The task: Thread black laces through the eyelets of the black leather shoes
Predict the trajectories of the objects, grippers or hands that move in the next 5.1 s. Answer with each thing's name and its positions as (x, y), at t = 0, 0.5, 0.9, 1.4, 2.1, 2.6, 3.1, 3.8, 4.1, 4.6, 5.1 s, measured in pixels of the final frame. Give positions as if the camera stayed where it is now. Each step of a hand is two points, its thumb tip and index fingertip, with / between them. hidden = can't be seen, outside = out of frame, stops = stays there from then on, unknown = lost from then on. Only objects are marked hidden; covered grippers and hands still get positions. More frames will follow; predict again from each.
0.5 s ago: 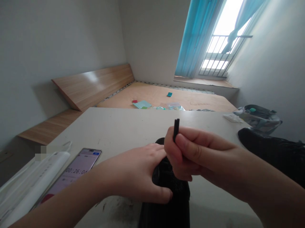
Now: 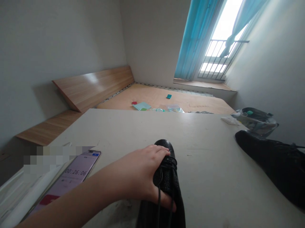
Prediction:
black shoelace: (178, 155) (188, 178) (181, 152) (179, 154) (182, 151) (173, 141) (168, 148) (166, 162) (169, 153) stops
left hand: (173, 207)/(171, 153) (186, 219)/(174, 154) (181, 204)/(172, 156) (180, 204)/(169, 167) (186, 166)/(167, 176) (172, 141)/(180, 155) (162, 132)/(168, 144) (171, 137)/(171, 158) (171, 147)/(171, 167) stops

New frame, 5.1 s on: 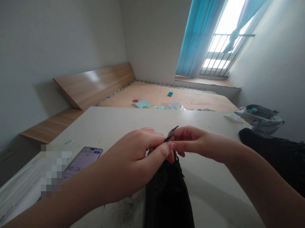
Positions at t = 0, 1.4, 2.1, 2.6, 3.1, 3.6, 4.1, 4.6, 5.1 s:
black shoelace: (173, 152) (169, 165) (172, 160) (172, 161) (173, 163) (173, 162) (171, 158) (169, 159) (173, 158)
left hand: (171, 145)/(173, 166) (143, 156)/(126, 172) (164, 167)/(160, 173) (165, 166)/(158, 178) (167, 159)/(157, 175) (159, 182)/(150, 189) (162, 153)/(154, 172) (157, 161)/(147, 181) (177, 159)/(183, 170)
right hand: (167, 150)/(169, 155) (193, 159)/(194, 168) (182, 162)/(184, 169) (180, 163)/(189, 170) (197, 174)/(196, 186) (182, 149)/(173, 140) (176, 152)/(180, 175) (174, 154)/(187, 175) (174, 158)/(180, 176)

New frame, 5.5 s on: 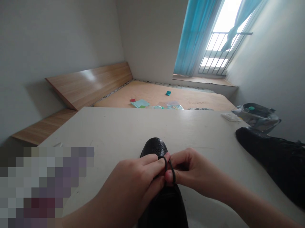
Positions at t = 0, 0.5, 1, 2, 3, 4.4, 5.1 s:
black shoelace: (169, 168) (167, 170) (167, 166) (165, 169) (165, 165) (164, 169) (163, 164)
left hand: (163, 173)/(166, 179) (160, 179)/(162, 180) (172, 184)/(167, 180) (159, 193)/(163, 186) (160, 180)/(159, 182) (159, 177)/(158, 176) (156, 164)/(149, 175)
right hand: (160, 183)/(171, 187) (162, 180)/(169, 180) (179, 155)/(177, 162) (171, 160)/(184, 168) (166, 155)/(166, 163) (163, 174)/(164, 175) (173, 164)/(179, 173)

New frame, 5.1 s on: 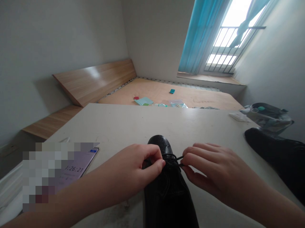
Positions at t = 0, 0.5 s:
left hand: (165, 163)/(157, 173) (151, 172)/(142, 182)
right hand: (182, 164)/(188, 173) (196, 164)/(189, 175)

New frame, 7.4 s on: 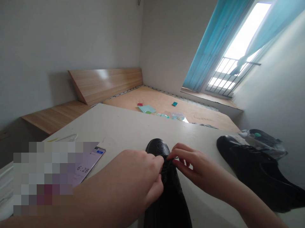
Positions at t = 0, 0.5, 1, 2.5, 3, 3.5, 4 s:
black leather shoe: (171, 190) (169, 186) (171, 189) (176, 191) (173, 201) (179, 185) (173, 191)
black shoelace: (169, 165) (168, 163) (174, 165) (174, 174) (171, 178) (167, 176) (168, 171)
left hand: (158, 173)/(154, 182) (164, 158)/(155, 168) (165, 179)/(167, 174) (168, 172)/(173, 172) (168, 185)/(170, 181) (167, 128)/(157, 171) (168, 177)/(166, 170)
right hand: (175, 161)/(169, 166) (178, 154)/(174, 157) (204, 144)/(197, 150) (186, 159)/(185, 167) (179, 190)/(173, 179) (194, 159)/(196, 174) (180, 167)/(179, 171)

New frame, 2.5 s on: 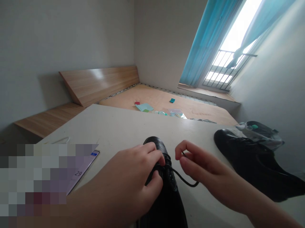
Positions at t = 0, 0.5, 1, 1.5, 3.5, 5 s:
black leather shoe: (167, 191) (165, 202) (164, 187) (165, 192) (168, 193) (168, 193)
black shoelace: (173, 170) (170, 175) (166, 173) (168, 169) (168, 169) (166, 175)
left hand: (159, 172)/(165, 171) (160, 185)/(163, 181) (153, 126)/(143, 173) (160, 176)/(159, 169) (158, 151)/(135, 204) unknown
right hand: (177, 158)/(177, 166) (173, 189)/(166, 178) (185, 157)/(187, 173) (174, 165)/(173, 169) (170, 161)/(167, 162) outside/(180, 216)

